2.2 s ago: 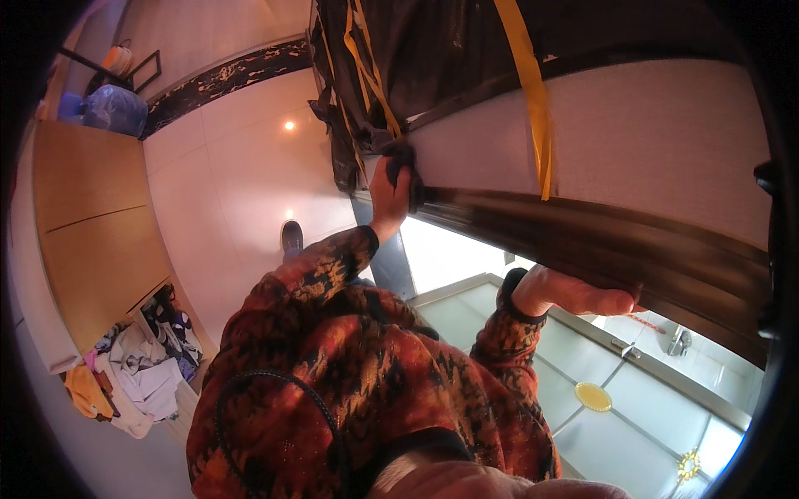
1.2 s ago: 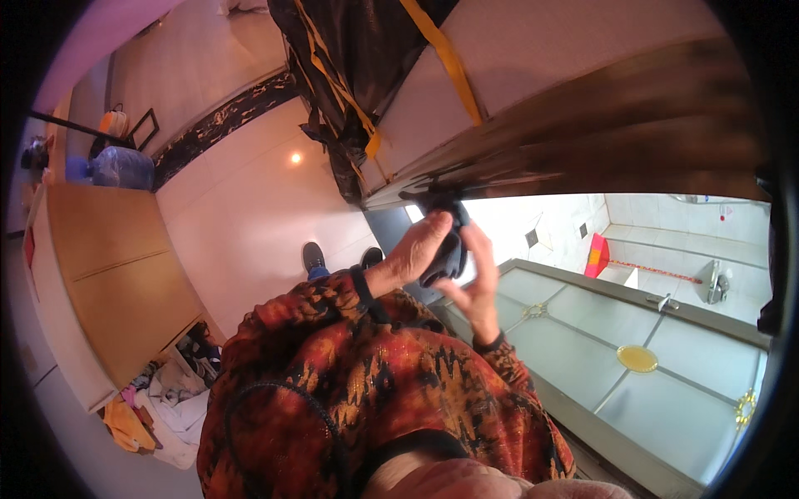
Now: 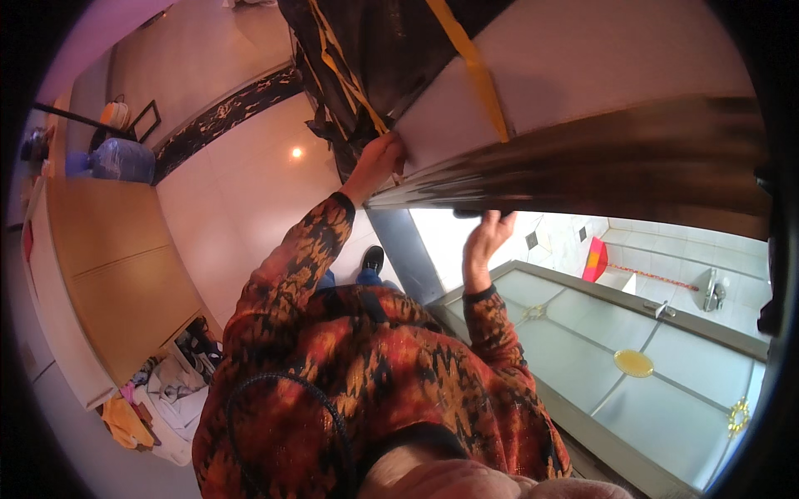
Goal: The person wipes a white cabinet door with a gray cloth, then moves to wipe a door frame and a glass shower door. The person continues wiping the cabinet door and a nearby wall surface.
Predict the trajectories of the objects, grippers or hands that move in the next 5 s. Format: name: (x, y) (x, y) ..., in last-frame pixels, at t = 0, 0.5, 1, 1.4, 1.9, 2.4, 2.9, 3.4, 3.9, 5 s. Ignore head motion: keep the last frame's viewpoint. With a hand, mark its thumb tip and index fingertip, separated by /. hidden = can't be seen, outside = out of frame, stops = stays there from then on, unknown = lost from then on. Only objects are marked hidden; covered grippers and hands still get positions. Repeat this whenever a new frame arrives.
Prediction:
gray cleaning cloth: (481, 212) (570, 218) (532, 210) (517, 190) (701, 97) (682, 115) (512, 124) outside (440, 122) (652, 129)
left hand: (399, 145)/(403, 154) (396, 132)/(405, 152) (395, 139)/(403, 158) (391, 147)/(393, 163) (467, 175)/(482, 134) (529, 170)/(551, 122) (559, 192)/(551, 161) (560, 215)/(566, 213) (551, 215)/(570, 237) (517, 185)/(552, 150)
right hand: (491, 204)/(507, 188) (567, 197)/(577, 185) (539, 200)/(549, 187) (496, 195)/(518, 188) (651, 118)/(690, 123) (649, 120)/(692, 125) (518, 137)/(500, 123) (584, 21)/(542, 4) (444, 119)/(429, 130) (605, 144)/(641, 114)

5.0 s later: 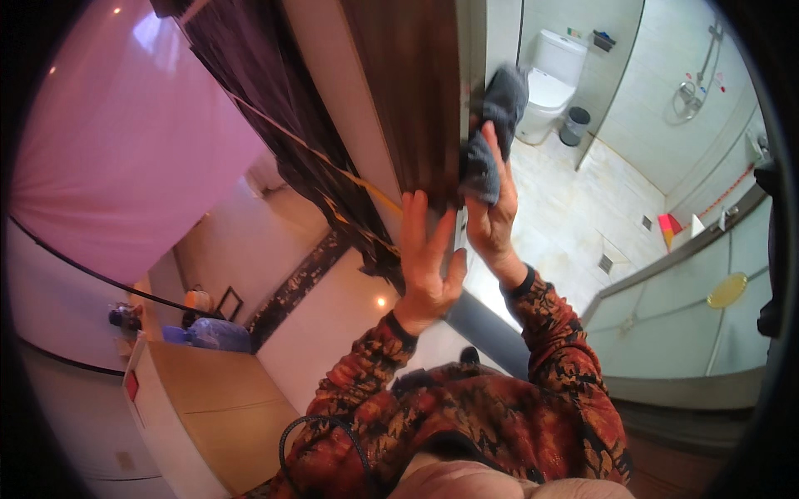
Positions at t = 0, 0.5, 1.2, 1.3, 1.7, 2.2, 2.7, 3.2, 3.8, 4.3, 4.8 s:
gray cleaning cloth: (496, 131) (549, 125) (521, 200) (536, 184) (477, 258) (483, 252) (481, 250) (466, 269) (462, 267) (493, 174) (471, 291)
left hand: (457, 246)/(450, 211) (378, 429)/(450, 473) (401, 422)/(410, 480) (397, 430)/(400, 487) (420, 454)/(422, 493) (428, 435)/(431, 474) (390, 378)/(508, 403) (419, 388)/(447, 365) (465, 205)/(451, 169) (468, 205)/(457, 174) (490, 206)/(494, 178)
right hand: (469, 179)/(482, 130) (522, 171)/(543, 123) (499, 220)/(489, 204) (514, 182)/(541, 148) (462, 264)/(479, 236) (459, 265)/(489, 239) (458, 271)/(489, 238) (451, 284)/(473, 252) (443, 291)/(461, 262) (476, 192)/(491, 180) (470, 287)/(469, 288)

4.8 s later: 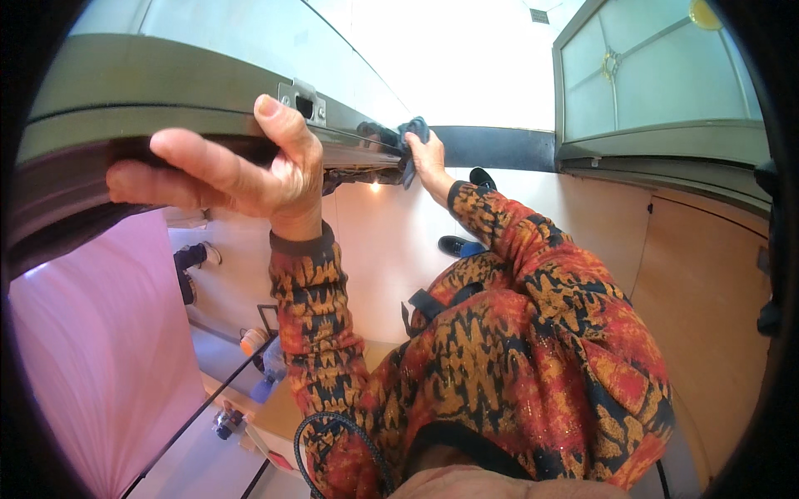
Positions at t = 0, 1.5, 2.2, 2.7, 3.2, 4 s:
gray cleaning cloth: (413, 140) (318, 104) (330, 117) (315, 122) (33, 297) (80, 337)
left hand: (258, 105)/(154, 130) (212, 294)/(164, 375) (228, 325)/(201, 396) (220, 298)/(188, 373) (224, 280)/(185, 351) (249, 230)/(203, 263)
right hand: (409, 138)/(410, 138) (309, 123)/(308, 110) (331, 127)/(332, 123) (311, 124)/(313, 105) (75, 295)/(26, 293) (148, 375)/(108, 417)

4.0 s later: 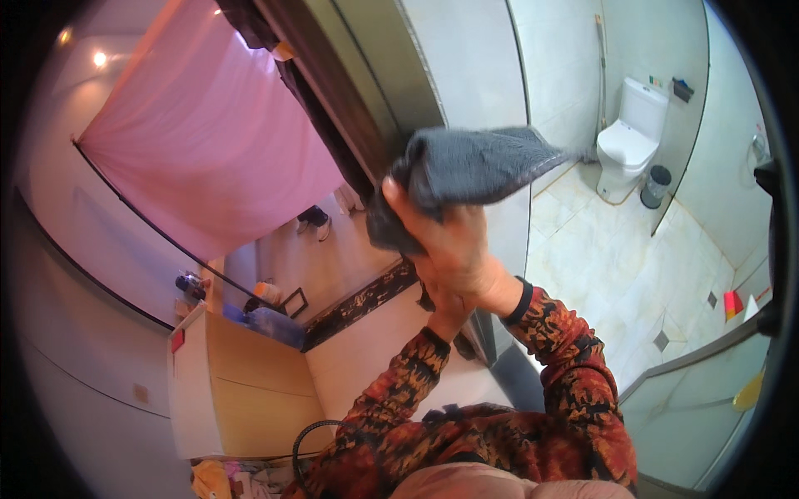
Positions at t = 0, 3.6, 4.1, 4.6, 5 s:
gray cleaning cloth: (456, 175) hidden hidden hidden (542, 109)
left hand: (473, 275)/(443, 251) (428, 377)/(431, 379) (425, 381)/(429, 382) (427, 387)/(430, 388) (424, 390)/(428, 391)

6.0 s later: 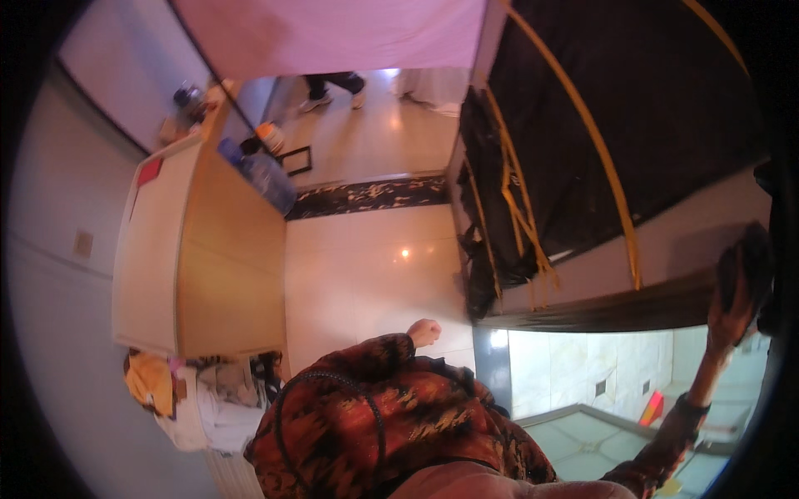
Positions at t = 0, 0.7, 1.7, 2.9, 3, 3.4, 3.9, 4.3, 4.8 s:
gray cleaning cloth: (745, 277) (702, 245) (724, 357) (726, 222) (668, 247) (598, 264) (581, 195) (608, 189) (722, 214)
left hand: (438, 335)/(438, 334) (430, 336)/(429, 340) (447, 313)/(450, 312) (649, 294)/(666, 268) (652, 296)/(663, 270) (658, 323)/(678, 297) (655, 338)/(673, 313) (639, 323)/(652, 290) (645, 293)/(653, 238)
right hand: (723, 276)/(732, 252) (678, 270)/(692, 241) (701, 374)/(710, 369) (716, 237)/(719, 217) (664, 267)/(655, 255) (602, 264)/(586, 262) (586, 200)/(561, 209) (614, 191)/(590, 201) (692, 250)/(722, 220)

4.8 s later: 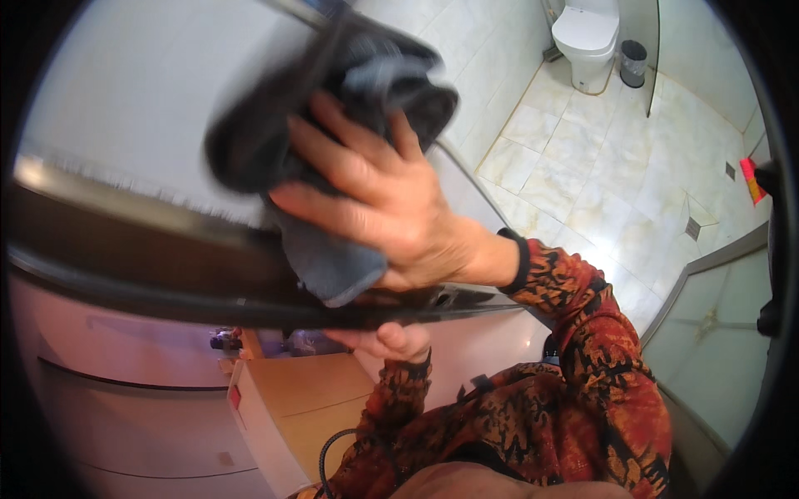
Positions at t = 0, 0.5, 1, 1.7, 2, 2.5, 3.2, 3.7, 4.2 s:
gray cleaning cloth: (331, 137) (462, 254) (441, 222) (485, 278) (524, 319) (478, 340) (334, 370) (257, 383) (251, 360)
left hand: (387, 326)/(308, 308) (426, 322)/(410, 297) (429, 414)/(432, 410) (426, 404)/(428, 400) (445, 410)/(448, 407) (370, 434)/(370, 432) (313, 482)/(315, 490) (323, 491)/(324, 495) (323, 492)/(324, 498)
right hand: (338, 263)/(295, 193) (469, 282)/(453, 253) (436, 225)/(401, 222) (491, 296)/(476, 285) (516, 318)/(515, 311) (469, 338)/(468, 331) (328, 366)/(327, 362) (275, 395)/(263, 391) (254, 367)/(247, 363)

